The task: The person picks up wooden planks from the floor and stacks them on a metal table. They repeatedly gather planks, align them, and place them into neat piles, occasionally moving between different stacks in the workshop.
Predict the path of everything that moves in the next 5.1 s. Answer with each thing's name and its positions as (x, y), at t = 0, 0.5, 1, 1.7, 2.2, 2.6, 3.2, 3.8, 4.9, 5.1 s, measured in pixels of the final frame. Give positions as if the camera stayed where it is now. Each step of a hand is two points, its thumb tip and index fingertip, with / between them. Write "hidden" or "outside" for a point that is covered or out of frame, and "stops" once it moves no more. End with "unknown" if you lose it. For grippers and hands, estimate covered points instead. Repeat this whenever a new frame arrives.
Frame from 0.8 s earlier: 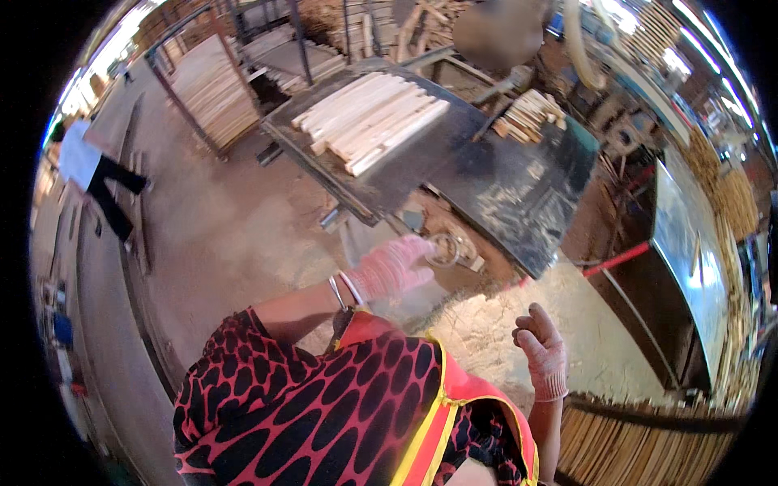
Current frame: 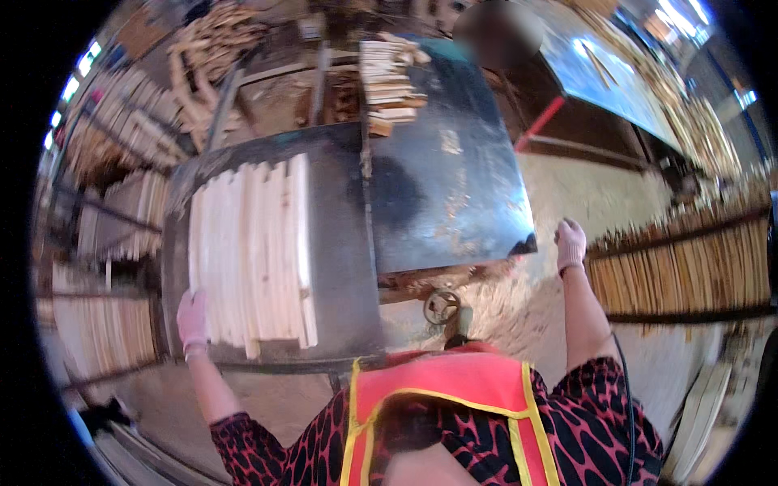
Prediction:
bundle of pale wooden planks: (252, 255) (252, 255) (252, 255) (254, 250) (296, 246) (313, 254) (353, 269) (481, 285) (611, 174) (615, 153)
left hand: (200, 293)/(189, 289) (229, 378)/(203, 371) (250, 378)/(219, 377) (206, 263)/(194, 271) (263, 287)/(248, 294) (281, 285)/(256, 277) (326, 299)/(293, 273) (454, 337)/(397, 295) (592, 225)/(572, 178) (601, 190)/(583, 150)
right hand: (559, 222)/(559, 217) (515, 211)/(500, 213) (493, 197)/(484, 196) (320, 250)/(326, 242) (364, 232)/(365, 224) (382, 258)/(385, 245) (400, 266)/(403, 254) (521, 289)/(520, 276) (625, 229)/(623, 203) (628, 201)/(626, 181)

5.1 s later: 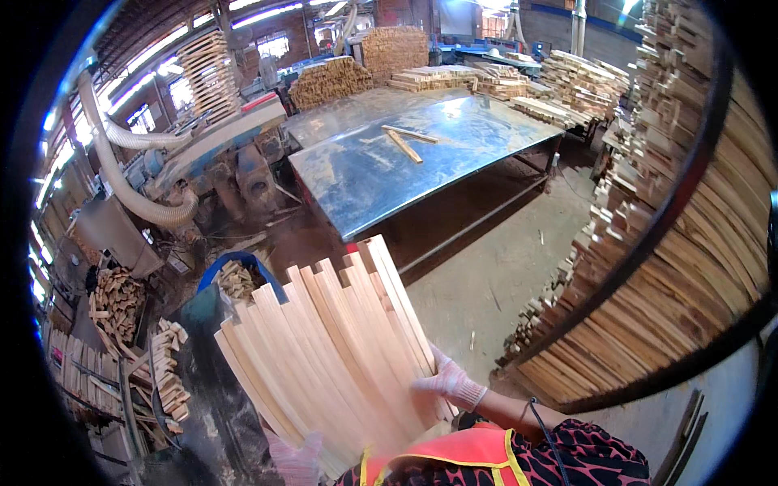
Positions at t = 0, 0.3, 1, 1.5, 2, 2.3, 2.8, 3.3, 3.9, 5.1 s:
bundle of pale wooden planks: (332, 355) (354, 284) (444, 146) (492, 126) (518, 114) (532, 108) (542, 104) (539, 98) hidden hidden
left hand: (313, 435)/(265, 406) (339, 356)/(286, 333) (420, 166)/(401, 153) (476, 134)/(463, 127) (505, 114)/(496, 112) (518, 109)/(512, 106) (533, 100)/(525, 102) (534, 114)/(532, 114) (509, 129)/(503, 128) (418, 206)/(413, 203)
right hand: (410, 386)/(415, 338) (417, 303)/(409, 271) (476, 171)/(480, 164) (514, 146)/(515, 143) (535, 131)/(537, 131) (545, 122)/(548, 122) (553, 111)/(561, 114) (545, 118)/(543, 119) (489, 138)/(494, 141) (403, 226)/(404, 230)

